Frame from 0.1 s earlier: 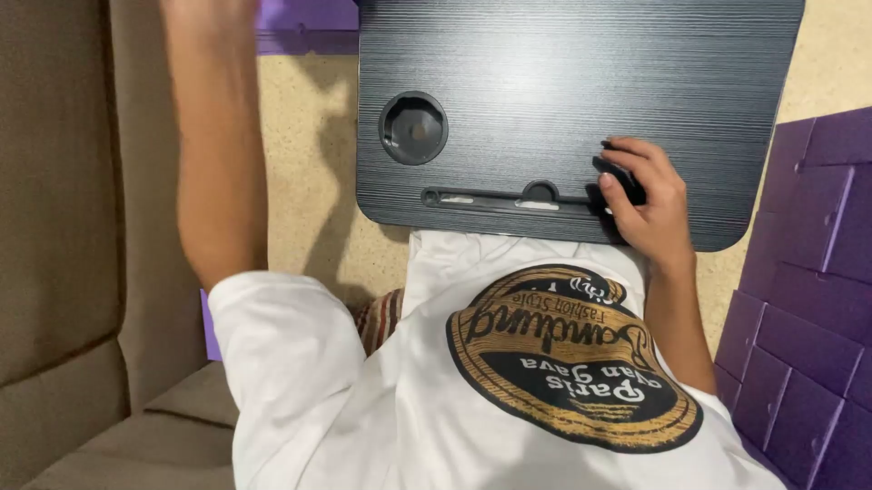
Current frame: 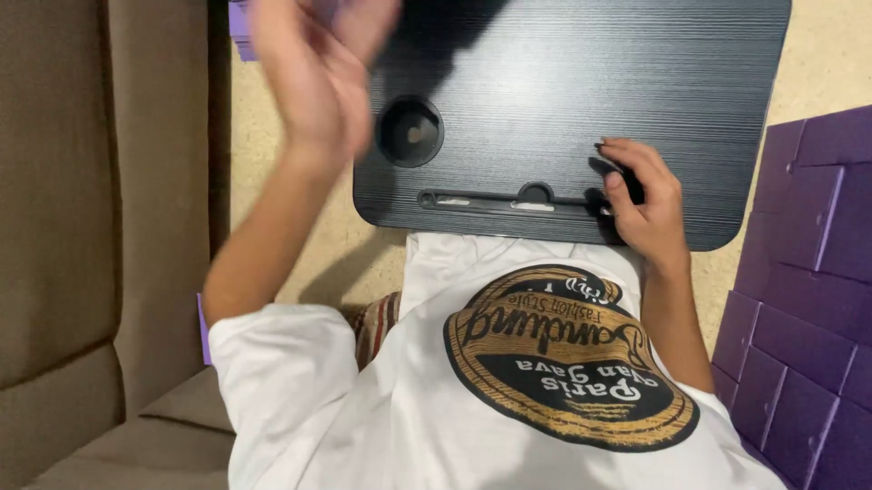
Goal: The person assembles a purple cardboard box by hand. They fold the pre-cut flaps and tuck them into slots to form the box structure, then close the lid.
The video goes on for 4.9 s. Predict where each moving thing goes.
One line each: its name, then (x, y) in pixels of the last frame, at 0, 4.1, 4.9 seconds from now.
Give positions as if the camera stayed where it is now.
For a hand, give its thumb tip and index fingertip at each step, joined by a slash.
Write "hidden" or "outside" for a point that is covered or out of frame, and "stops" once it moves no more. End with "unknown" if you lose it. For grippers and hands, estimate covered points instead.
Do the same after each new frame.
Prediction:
assembled purple box: (204, 329) (204, 329) (229, 271)
right hand: (611, 172)/(601, 152) (677, 143)/(686, 117) (674, 134)/(681, 113)

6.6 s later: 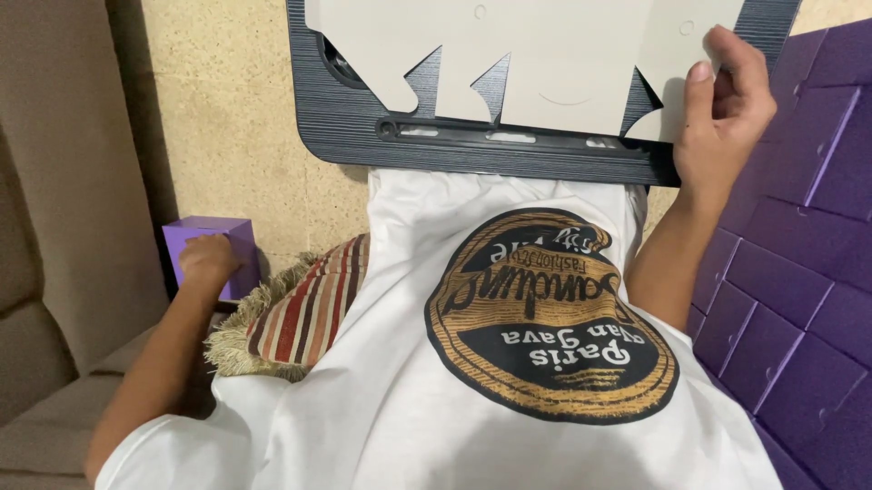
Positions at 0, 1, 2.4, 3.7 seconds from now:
assembled purple box: (211, 256) (221, 222) (215, 274) (211, 282)
left hand: (250, 263)/(218, 250) (260, 226)/(204, 178) (241, 289)/(195, 241) (257, 202)/(246, 197)

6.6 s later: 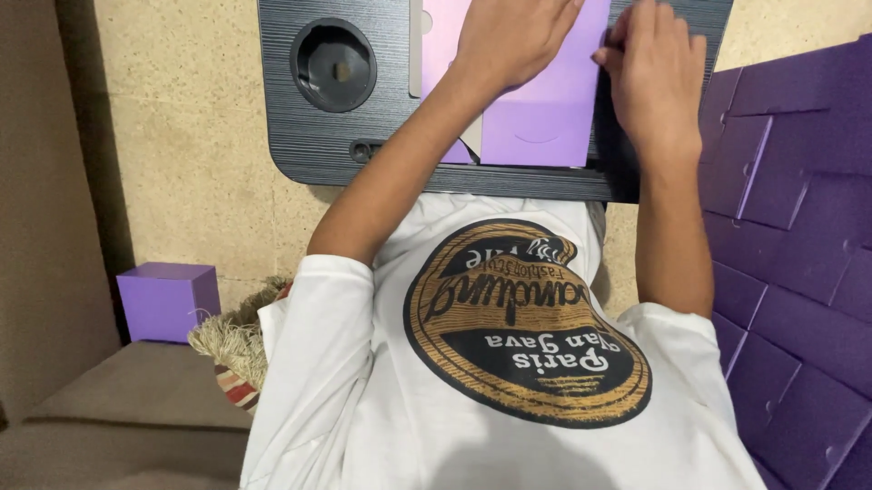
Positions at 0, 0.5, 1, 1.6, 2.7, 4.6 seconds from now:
purple and grey die-cut box blank: hidden (517, 64) (569, 68) (633, 71) (497, 54) (488, 52)
right hand: (598, 55)/(625, 36) (527, 182)/(574, 94) (686, 170)/(677, 126) (735, 184)/(745, 163) (488, 164)/(487, 144) (603, 118)/(612, 90)

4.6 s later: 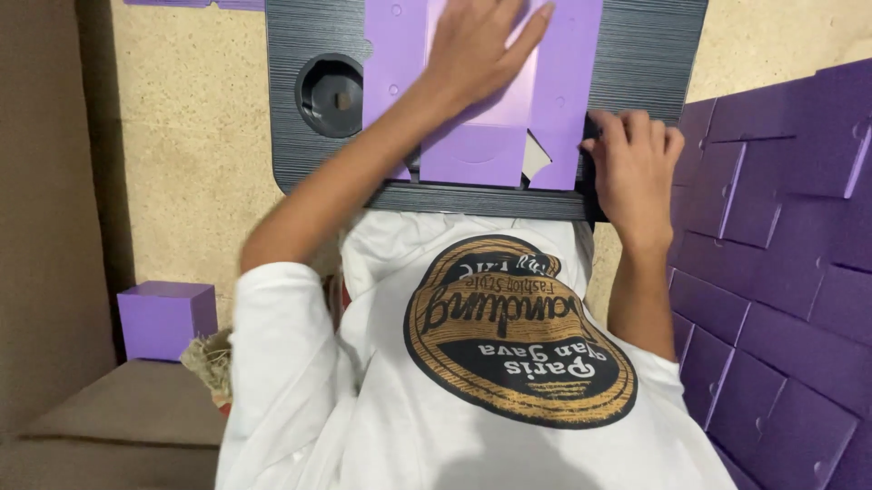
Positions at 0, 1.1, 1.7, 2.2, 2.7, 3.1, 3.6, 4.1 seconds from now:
purple and grey die-cut box blank: (480, 79) (476, 75) (462, 64) (450, 62) (444, 56) (441, 59) (437, 67) (441, 69)
left hand: (535, 10)/(505, 27) (474, 119)/(531, 11) (562, 91)/(574, 40) (559, 86)/(563, 39) (613, 232)/(579, 226) (567, 104)/(572, 145) (567, 114)/(570, 151) (567, 107)/(574, 143)
right hand: (588, 139)/(596, 114) (484, 188)/(494, 151) (552, 189)/(559, 182) (585, 119)/(592, 127) (601, 100)/(587, 132) (585, 117)/(567, 143) (584, 136)/(560, 156) (579, 133)/(566, 157)

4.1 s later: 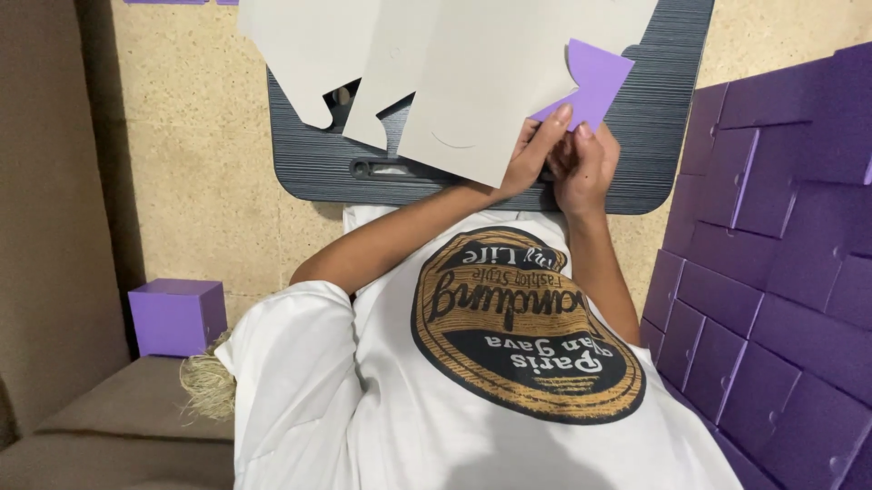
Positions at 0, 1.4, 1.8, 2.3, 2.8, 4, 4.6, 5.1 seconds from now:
purple and grey die-cut box blank: (443, 61) (540, 39) (566, 58) (523, 73) (589, 49) (546, 34) (543, 40) (537, 45)
left hand: (573, 97)/(580, 135) (545, 142)/(556, 159) (522, 189)/(516, 191) (498, 167)/(514, 159) (518, 164)/(546, 132) (541, 120)/(539, 158) (550, 128)/(544, 170) (552, 146)/(545, 176)
right hand: (586, 124)/(572, 149) (637, 135)/(692, 119) (687, 109)/(721, 91) (648, 133)/(639, 128) (584, 114)/(565, 127) (547, 131)/(550, 156) (569, 122)/(555, 144) (580, 115)/(567, 140)

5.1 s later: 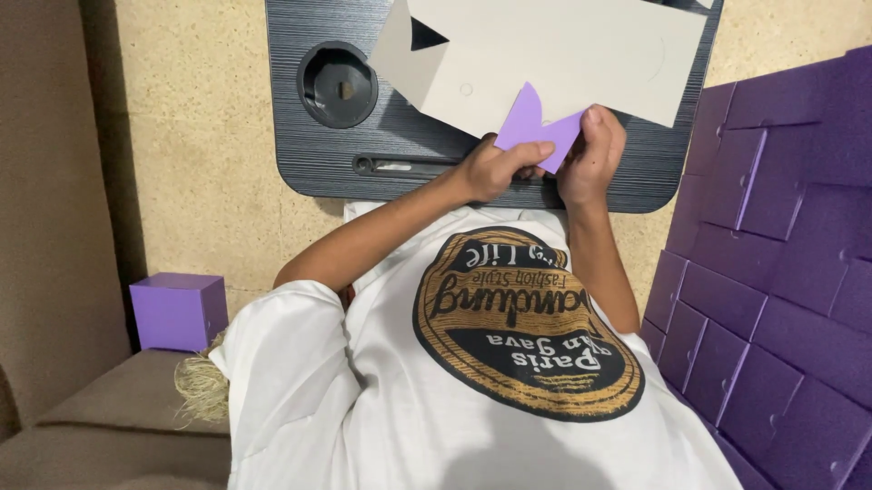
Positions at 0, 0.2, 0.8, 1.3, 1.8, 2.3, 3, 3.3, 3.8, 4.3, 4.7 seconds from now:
purple and grey die-cut box blank: (545, 44) (553, 48) (549, 40) (545, 40) (566, 45) (654, 54) (618, 71) (611, 66) (597, 63) (586, 58) (570, 55)
left hand: (558, 146)/(551, 176) (575, 166)/(562, 177) (530, 130)/(544, 152) (554, 134)/(555, 127) (565, 156)/(557, 143) (571, 147)/(546, 153) (533, 113)/(527, 151) (544, 119)/(535, 155) (553, 122)/(543, 152) (539, 117)/(537, 151) (522, 103)/(526, 143)
right hand: (587, 114)/(573, 140) (591, 114)/(585, 144) (589, 120)/(561, 126) (588, 114)/(580, 101) (614, 104)/(583, 104) (584, 102)/(567, 123) (548, 112)/(547, 148) (547, 114)/(543, 150) (553, 116)/(549, 150) (563, 111)/(558, 151) (571, 111)/(553, 147)

